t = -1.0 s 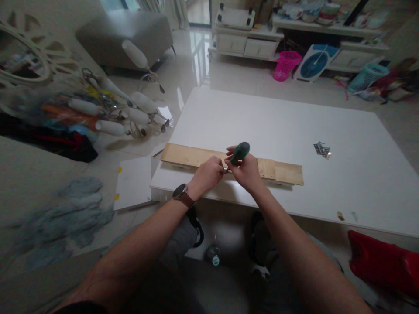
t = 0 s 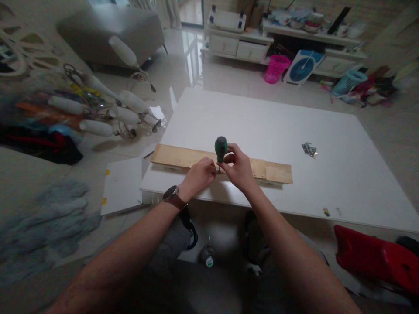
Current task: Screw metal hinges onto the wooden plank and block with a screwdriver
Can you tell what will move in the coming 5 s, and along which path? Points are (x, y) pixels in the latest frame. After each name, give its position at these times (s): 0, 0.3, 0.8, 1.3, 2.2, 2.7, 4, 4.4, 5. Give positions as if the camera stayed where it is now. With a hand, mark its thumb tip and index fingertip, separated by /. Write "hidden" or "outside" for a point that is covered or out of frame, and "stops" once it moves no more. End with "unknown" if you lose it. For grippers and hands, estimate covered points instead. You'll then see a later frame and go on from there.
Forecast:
green-handled screwdriver: (221, 151) (226, 154) (227, 154) (223, 154) (224, 156) (227, 154) (239, 151) (249, 151) (261, 160)
left hand: (214, 173)/(216, 175) (214, 173)/(216, 177) (215, 173)/(216, 177) (214, 173)/(216, 177) (214, 173)/(216, 176) (222, 169)/(222, 162) (211, 172)/(216, 171) (212, 173)/(216, 172) (203, 163)/(211, 149)
right hand: (220, 163)/(220, 149) (220, 164)/(221, 154) (219, 164)/(218, 157) (221, 165)/(220, 154) (220, 165)/(224, 158) (217, 162)/(222, 160) (228, 155)/(234, 142) (238, 153)/(244, 142) (249, 161)/(254, 160)

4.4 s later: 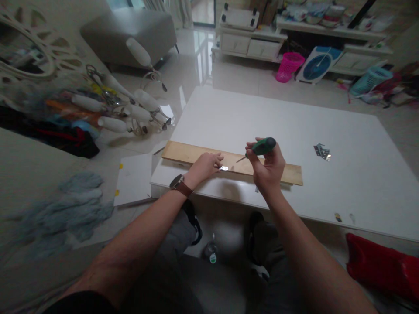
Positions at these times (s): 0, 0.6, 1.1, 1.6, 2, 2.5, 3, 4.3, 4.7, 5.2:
green-handled screwdriver: (259, 149) (270, 159) (226, 239) (232, 238) (233, 237) (229, 237) stops
left hand: (219, 170)/(224, 170) (211, 160)/(219, 147) (245, 176)/(251, 178) (252, 188)/(252, 192) (245, 187)/(247, 192) (243, 190)/(245, 194) (243, 192)/(245, 197) stops
right hand: (248, 151)/(254, 140) (258, 160)/(263, 158) (228, 252)/(221, 243) (226, 254)/(221, 245) (227, 251)/(222, 243) (222, 248)/(219, 243) (220, 243)/(216, 241) (221, 247)/(217, 244) stops

